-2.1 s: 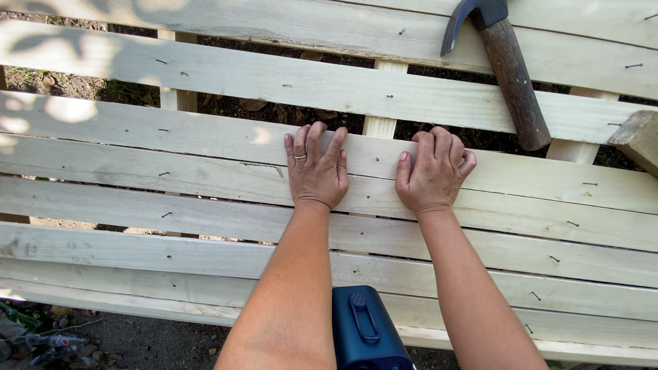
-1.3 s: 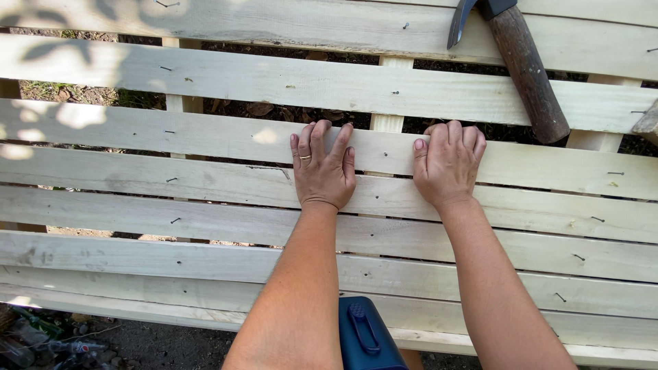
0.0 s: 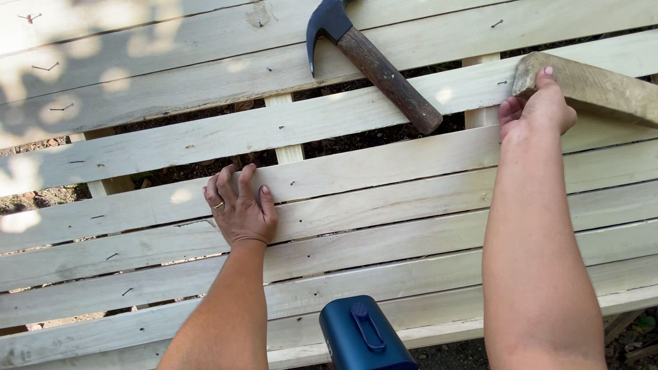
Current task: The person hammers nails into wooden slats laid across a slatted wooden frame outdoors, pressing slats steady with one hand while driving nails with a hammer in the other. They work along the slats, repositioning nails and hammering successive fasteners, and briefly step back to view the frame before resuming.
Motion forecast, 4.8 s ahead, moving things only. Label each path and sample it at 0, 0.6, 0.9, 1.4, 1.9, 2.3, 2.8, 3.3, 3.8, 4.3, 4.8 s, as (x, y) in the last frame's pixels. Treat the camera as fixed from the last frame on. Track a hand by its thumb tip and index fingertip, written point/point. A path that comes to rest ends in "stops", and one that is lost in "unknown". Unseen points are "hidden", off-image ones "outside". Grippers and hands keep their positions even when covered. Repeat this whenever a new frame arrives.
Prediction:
claw hammer with wooden handle: (370, 62) (370, 62) (370, 62) (370, 62) (370, 62) (370, 62) (370, 62) (365, 68) (344, 211) (381, 199) (355, 206)
weathered wooden block: (591, 90) hidden hidden hidden hidden hidden outside stops
pale wooden slat: (293, 183) (298, 182) (301, 180) (310, 174) (319, 168) (320, 165) (322, 172) (325, 173) (324, 171) (333, 164) (328, 165)
left hand: (264, 189)/(253, 166) (270, 188)/(259, 166) (273, 186)/(251, 161) (281, 179)/(259, 155) (290, 172)/(266, 146) (291, 165)/(271, 134) (294, 173)/(283, 146) (297, 175)/(287, 148) (300, 171)/(289, 142) (305, 166)/(294, 138) (306, 168)/(285, 131)
right hand: (551, 66)/(537, 84) (369, 155)/(379, 152) (368, 131)/(379, 140) (371, 132)/(379, 136) (340, 153)/(353, 134) (342, 148)/(354, 129) (359, 145)/(358, 129) (381, 89)/(402, 77) (355, 224)/(365, 215) (385, 215)/(385, 207) (368, 219)/(371, 199)

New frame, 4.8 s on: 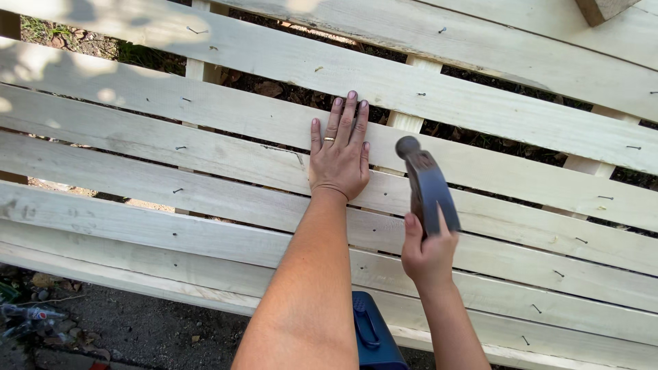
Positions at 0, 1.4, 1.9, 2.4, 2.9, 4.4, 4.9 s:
claw hammer with wooden handle: (424, 200) (459, 179) (523, 18) (530, 39) stops
pale wooden slat: (421, 95) (421, 95) (421, 95) (418, 96) (410, 109) (402, 120) (400, 124)
left hand: (365, 143)/(366, 99) (352, 156)/(352, 115) (351, 159)/(350, 116) (348, 129)/(356, 92) (375, 110)/(369, 70) (371, 117)/(365, 86) (370, 119)/(364, 90)
right hand: (414, 217)/(419, 200) (436, 193)/(437, 202) (498, 53)/(528, 19) (441, 115)/(469, 83) (432, 123)/(454, 102) (419, 131)/(444, 111) (418, 133)/(443, 114)

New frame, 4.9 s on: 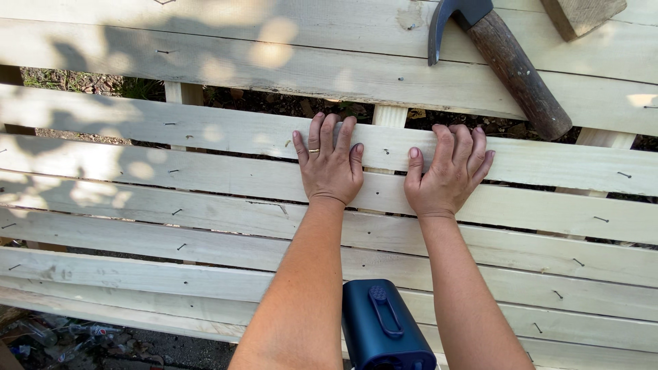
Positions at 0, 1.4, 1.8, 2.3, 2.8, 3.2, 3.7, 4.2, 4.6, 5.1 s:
claw hammer with wooden handle: (504, 57) (471, 205) (485, 175) (454, 228) (419, 187) (505, 24) outside stops
pale wooden slat with rough edge: (400, 80) (400, 80) (400, 80) (400, 80) (400, 80) (400, 80) (400, 80) (397, 81) (393, 96) (394, 97)
left hand: (361, 139)/(352, 111) (368, 129)/(367, 94) (369, 128)/(369, 93) (369, 127)/(362, 86) (364, 132)/(358, 88) (359, 134)/(354, 91) (357, 147)/(358, 109) (369, 118)/(357, 65) (366, 130)/(352, 80) (378, 125)/(358, 76)
right hand: (412, 147)/(436, 125) (437, 228)/(439, 212) (452, 198)/(451, 193) (428, 221)/(441, 187) (417, 196)/(424, 188) (500, 55)/(530, 37) (432, 106)/(456, 66) (423, 111)/(443, 79) (420, 128)/(437, 96) (420, 125)/(453, 95)

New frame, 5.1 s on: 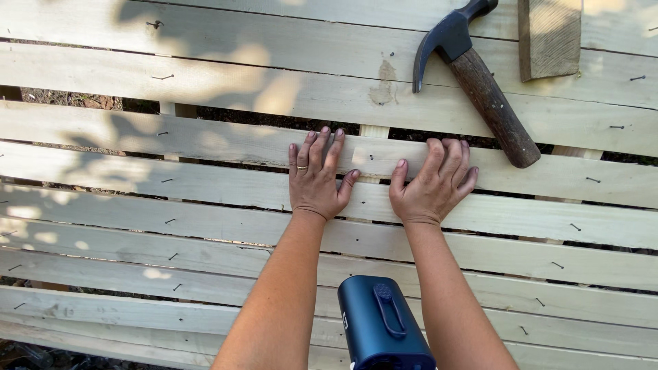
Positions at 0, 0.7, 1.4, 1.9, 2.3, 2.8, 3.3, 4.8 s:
claw hammer with wooden handle: (476, 80) (476, 80) (476, 80) (476, 80) (476, 80) (476, 80) (474, 76) (419, 185)
left hand: (363, 164)/(344, 121) (357, 164)/(340, 123) (350, 162)/(336, 122) (346, 162)/(335, 123) (354, 160)/(347, 123) (353, 157)/(346, 118) (351, 159)/(345, 123) (361, 152)/(351, 109)
right hand: (403, 163)/(432, 137) (402, 160)/(428, 141) (396, 155)/(425, 135) (393, 154)/(423, 135) (405, 158)/(432, 138) (405, 152)/(433, 131) (466, 105)/(502, 75) (413, 197)/(415, 205)

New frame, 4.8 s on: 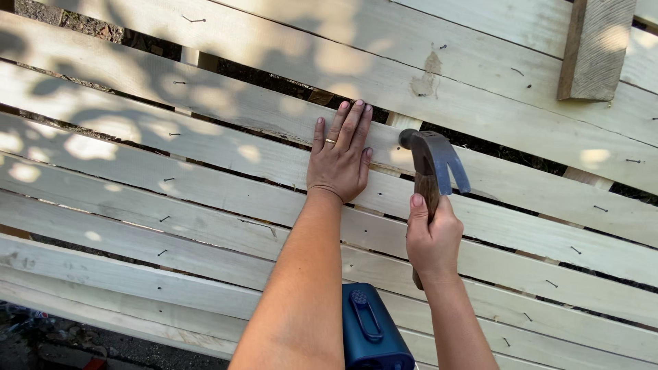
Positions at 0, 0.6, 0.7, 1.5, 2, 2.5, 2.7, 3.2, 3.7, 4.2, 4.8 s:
claw hammer with wooden handle: (430, 187) (518, 47) (528, 23) (528, 23) (528, 23) (528, 23) (528, 23) (528, 23) (528, 23) (521, 17) (443, 182)
pale wooden slat with brown stain: (419, 94) (419, 94) (419, 94) (408, 109) (407, 109) stops
left hand: (371, 146)/(371, 99) (363, 156)/(364, 111) (361, 155)/(362, 112) (373, 131)/(367, 78) (377, 129)/(365, 73) (378, 126)/(370, 76) (378, 125)/(372, 79) (378, 125)/(375, 79) (379, 122)/(378, 83) (381, 121)/(385, 85) (382, 131)/(384, 87)
right hand: (416, 200)/(414, 207) (505, 93)/(526, 73) (462, 105)/(481, 76) (410, 142)/(440, 110) (414, 141)/(461, 104) (414, 145)/(460, 109) (415, 145)/(462, 107) (418, 143)/(465, 106) (419, 143)/(461, 107) (475, 56)/(543, 7) (413, 210)/(413, 213)

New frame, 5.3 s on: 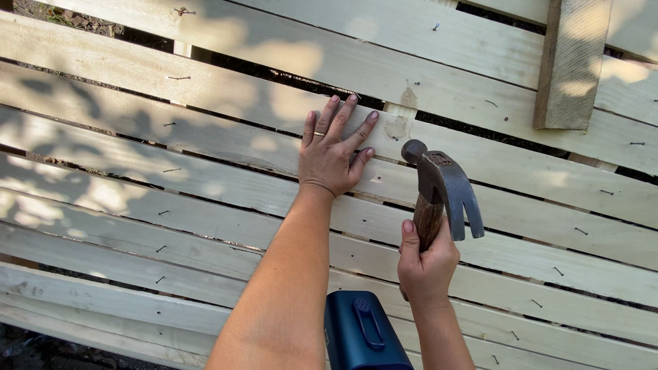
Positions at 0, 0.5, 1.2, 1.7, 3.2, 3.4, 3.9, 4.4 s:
claw hammer with wooden handle: (434, 206) (485, 244) (451, 157) (479, 220) (514, 3) stops
pale wooden slat: (416, 84) (416, 84) (416, 84) (416, 84) (416, 84) (414, 84) (411, 88) (406, 93)
left hand: (376, 144)/(381, 108) (367, 134)/(385, 99) (369, 134)/(387, 101) (366, 136)/(367, 97) (359, 125)/(359, 82) (366, 110)/(361, 58) (361, 118)/(354, 72) (358, 128)/(350, 86)
right hand: (409, 224)/(418, 222) (431, 233)/(445, 221) (422, 179)/(434, 181) (425, 216)/(434, 206) (420, 125)/(465, 81) (419, 126)/(461, 83) (413, 132)/(454, 94) (410, 141)/(446, 109)

